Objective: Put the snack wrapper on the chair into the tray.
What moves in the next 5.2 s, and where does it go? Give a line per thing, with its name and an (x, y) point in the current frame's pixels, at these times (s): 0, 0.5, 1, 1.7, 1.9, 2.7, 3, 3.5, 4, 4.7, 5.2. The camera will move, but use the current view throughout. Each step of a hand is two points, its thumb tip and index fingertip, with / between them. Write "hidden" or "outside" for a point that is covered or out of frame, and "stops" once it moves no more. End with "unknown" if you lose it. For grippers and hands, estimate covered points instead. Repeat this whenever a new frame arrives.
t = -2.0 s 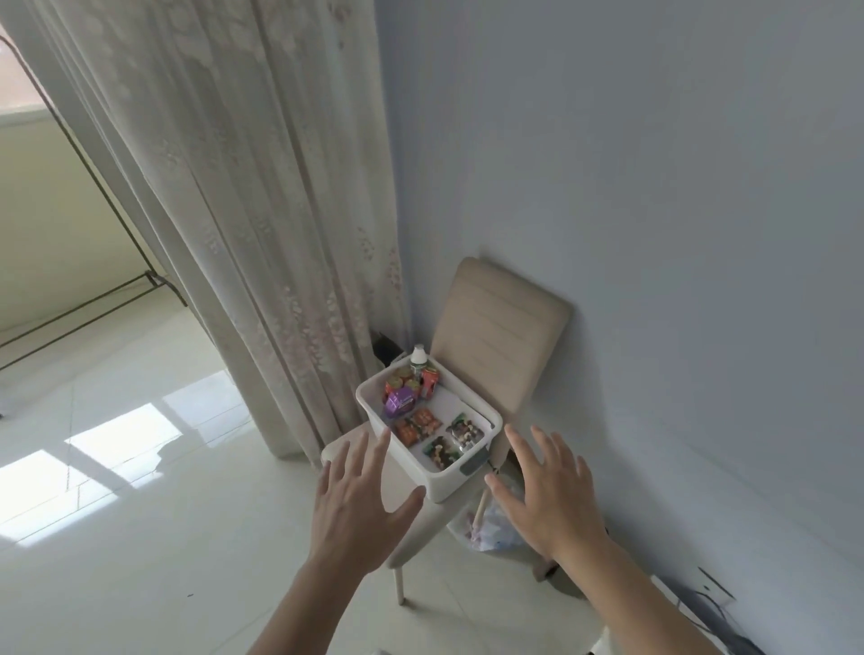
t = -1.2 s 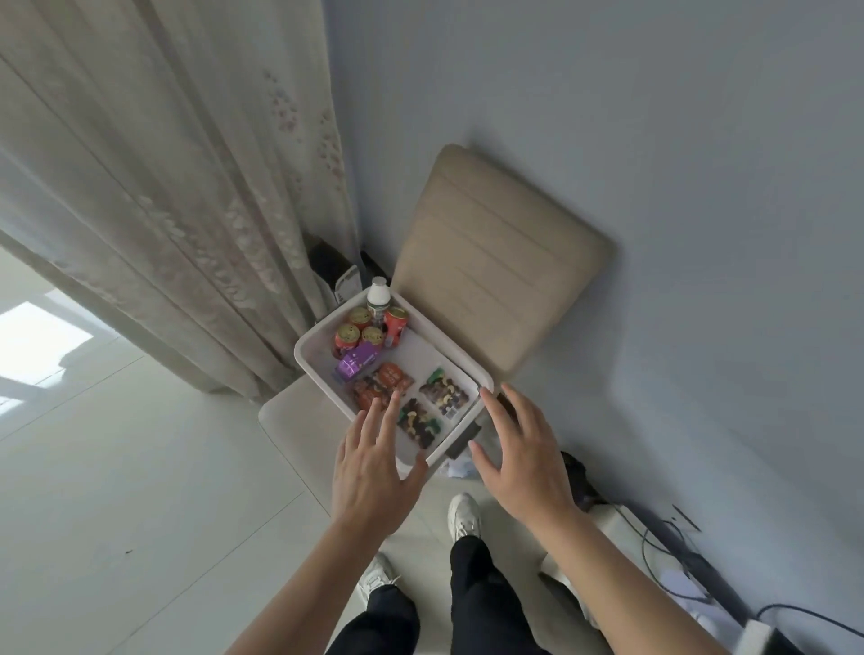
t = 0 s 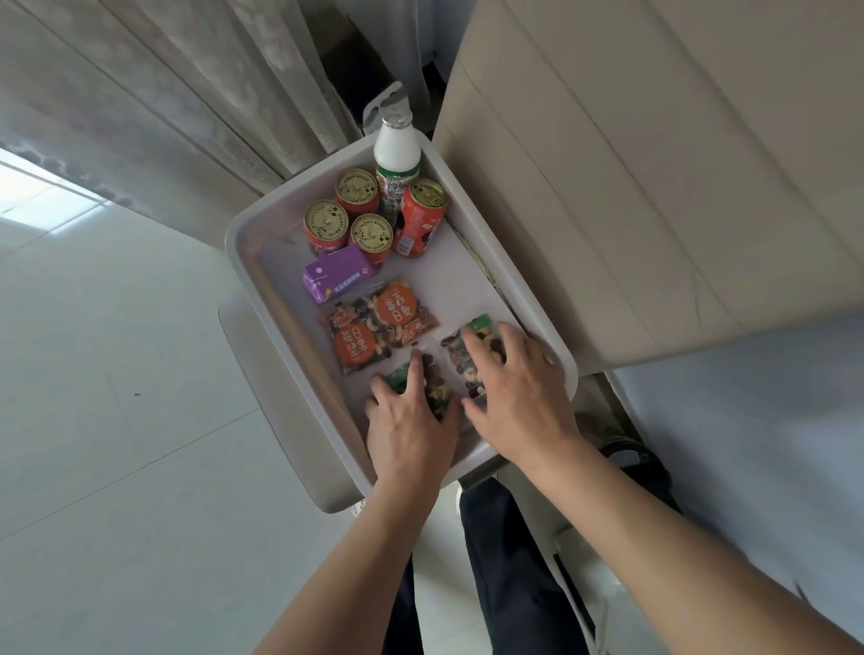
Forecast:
clear nut packet with green label: (424, 384) (421, 383) (416, 382) (414, 380) (411, 375) (75, 377) hidden hidden hidden hidden hidden
clear nut packet with green label: (474, 354) (471, 351) (473, 348) (473, 346) (467, 348) (343, 308) hidden hidden hidden hidden hidden
left hand: (457, 397)/(411, 347) (454, 393)/(406, 342) (454, 397)/(413, 343) (426, 409)/(420, 353) (425, 408)/(418, 348) (99, 484)/outside unknown
right hand: (462, 402)/(472, 328) (461, 391)/(472, 329) (482, 384)/(475, 332) (477, 379)/(473, 333) (472, 389)/(466, 336) (309, 461)/(289, 269) unknown

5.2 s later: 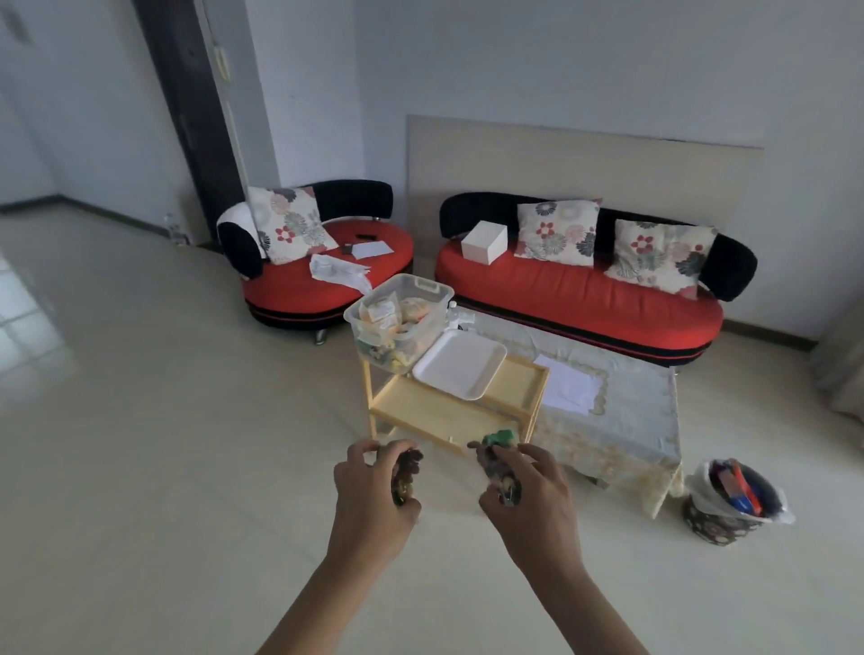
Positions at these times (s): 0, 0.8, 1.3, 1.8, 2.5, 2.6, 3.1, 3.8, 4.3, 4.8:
clear nut packet with green label: (404, 475) (447, 351) (456, 327) (461, 337) (464, 353) (465, 350) (464, 346) (464, 346) hidden hidden
clear nut packet with green label: (499, 463) (506, 340) (494, 321) (489, 325) (487, 346) (488, 343) (481, 334) (481, 334) hidden hidden
left hand: (413, 500)/(414, 442) (447, 357)/(457, 331) (452, 328)/(462, 311) (458, 337)/(468, 324) (466, 354)/(468, 337) (470, 352)/(469, 333) (494, 314)/(489, 299) (550, 301)/(572, 275) (631, 409)/(686, 374) outside
right hand: (494, 494)/(492, 449) (501, 361)/(503, 340) (491, 337)/(495, 327) (486, 334)/(490, 328) (479, 352)/(491, 349) (479, 349)/(493, 346) (503, 314)/(521, 309) (574, 308)/(615, 309) (641, 424)/(721, 451) outside

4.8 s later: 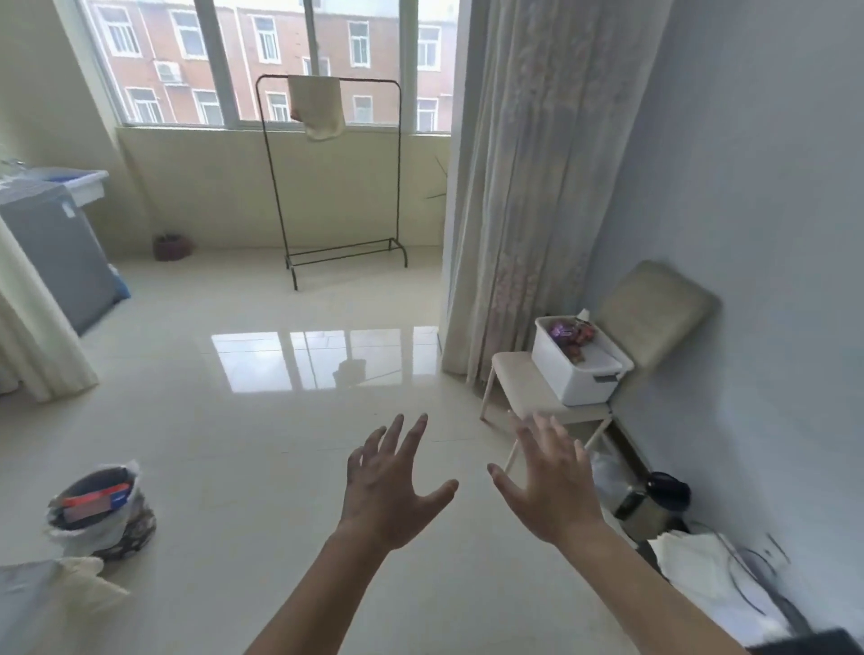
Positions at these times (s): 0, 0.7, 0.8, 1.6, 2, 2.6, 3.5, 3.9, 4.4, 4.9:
left hand: (455, 477)/(420, 407) (525, 355)/(512, 320) (527, 344)/(515, 311) (588, 315)/(573, 292) (610, 309)/(594, 289) (597, 308)/(582, 297) (582, 338)/(567, 325) (577, 345)/(564, 335) (572, 352)/(559, 340) (566, 360)/(561, 346)
right hand: (492, 465)/(511, 416) (583, 366)/(608, 349) (583, 361)/(608, 345) (627, 317)/(638, 310) (647, 313)/(655, 304) (619, 309)/(624, 301) (591, 337)/(592, 331) (582, 347)/(580, 338) (578, 352)/(573, 343) (579, 357)/(573, 345)

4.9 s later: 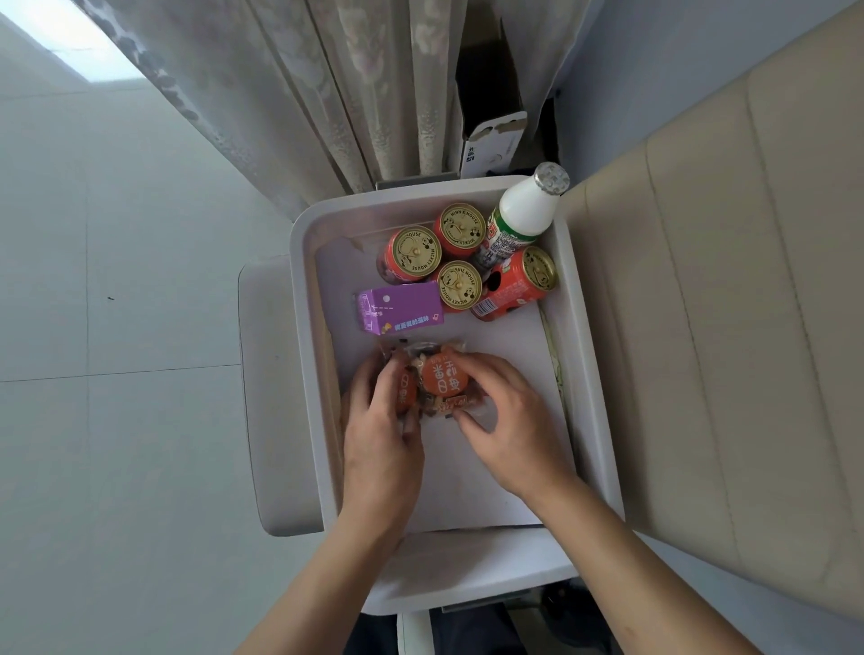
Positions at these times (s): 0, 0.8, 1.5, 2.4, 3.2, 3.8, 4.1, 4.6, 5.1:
orange nut packet: (401, 386) (403, 387) outside hidden hidden hidden hidden hidden hidden
orange nut packet: (447, 378) (449, 379) (467, 453) hidden hidden hidden hidden hidden hidden

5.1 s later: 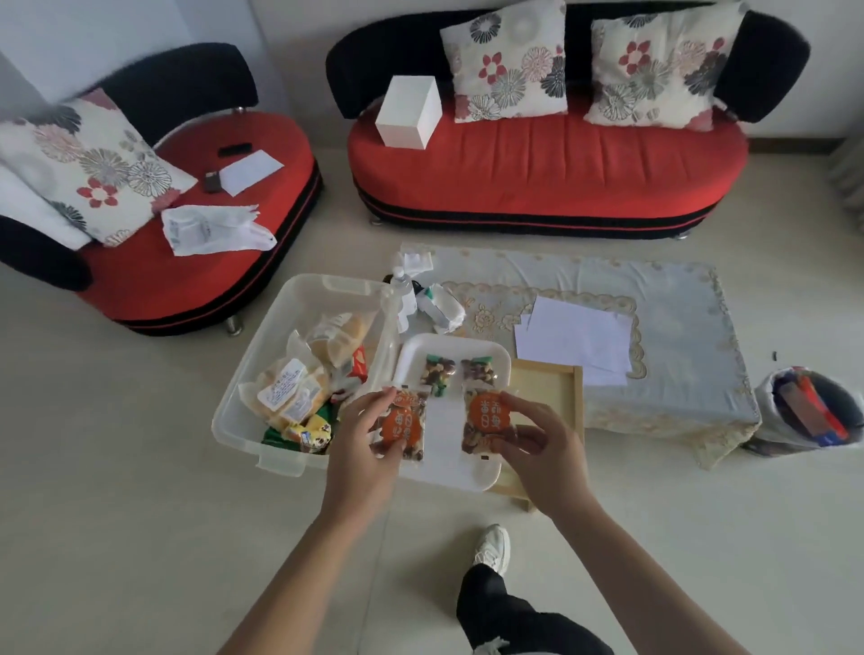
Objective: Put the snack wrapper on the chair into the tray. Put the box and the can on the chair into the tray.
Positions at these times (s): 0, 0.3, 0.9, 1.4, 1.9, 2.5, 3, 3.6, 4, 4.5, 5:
orange nut packet: (398, 423) (419, 373) (428, 410) (423, 424) (415, 419) (396, 407) hidden hidden hidden hidden hidden
orange nut packet: (487, 420) (481, 385) (470, 428) (473, 434) (473, 439) (473, 439) hidden hidden hidden hidden hidden
left hand: (400, 440)/(396, 391) (416, 399)/(415, 358) (428, 429)/(425, 396) (424, 444)/(416, 406) (487, 372)/(462, 335) (634, 305)/(646, 231) outside unknown
right hand: (494, 446)/(498, 398) (486, 405)/(488, 369) (470, 448)/(472, 419) (469, 456)/(479, 425) (521, 384)/(543, 357) (699, 329)/(795, 307) unknown

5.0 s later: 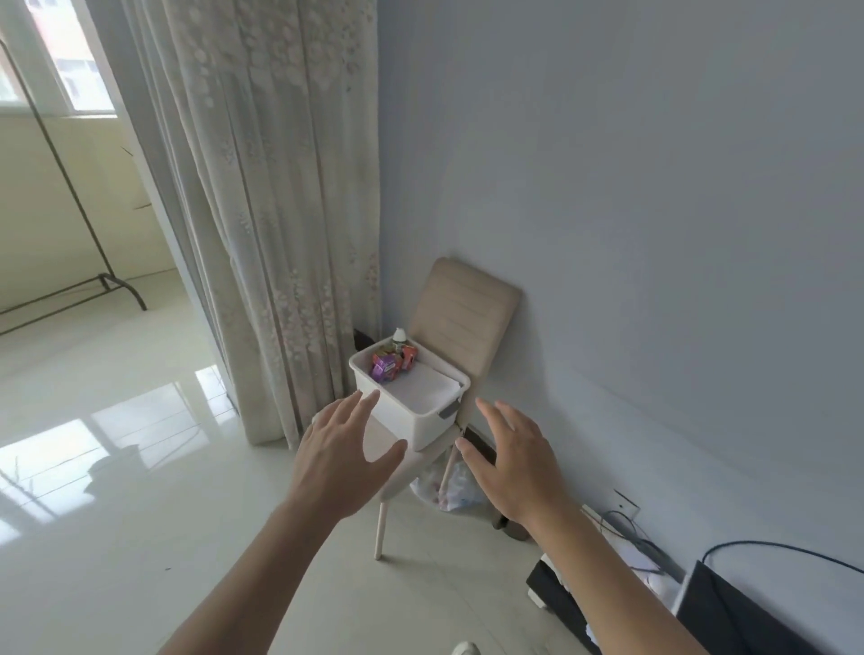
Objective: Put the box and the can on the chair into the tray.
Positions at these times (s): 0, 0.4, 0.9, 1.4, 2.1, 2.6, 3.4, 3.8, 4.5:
left hand: (406, 439)/(375, 386) (404, 353)/(383, 320) (410, 315)/(393, 293) (387, 311)/(380, 295) (383, 329)/(379, 316) (390, 353)/(384, 345) (387, 365)/(386, 355) (383, 367)/(384, 352) (382, 359)/(382, 346)
right hand: (462, 437)/(479, 399) (438, 347)/(450, 325) (436, 308)/(443, 291) (420, 306)/(431, 295) (405, 326)/(412, 314) (402, 358)/(406, 344) (395, 366)/(398, 357) (391, 364)/(395, 356) (395, 355)/(398, 346)

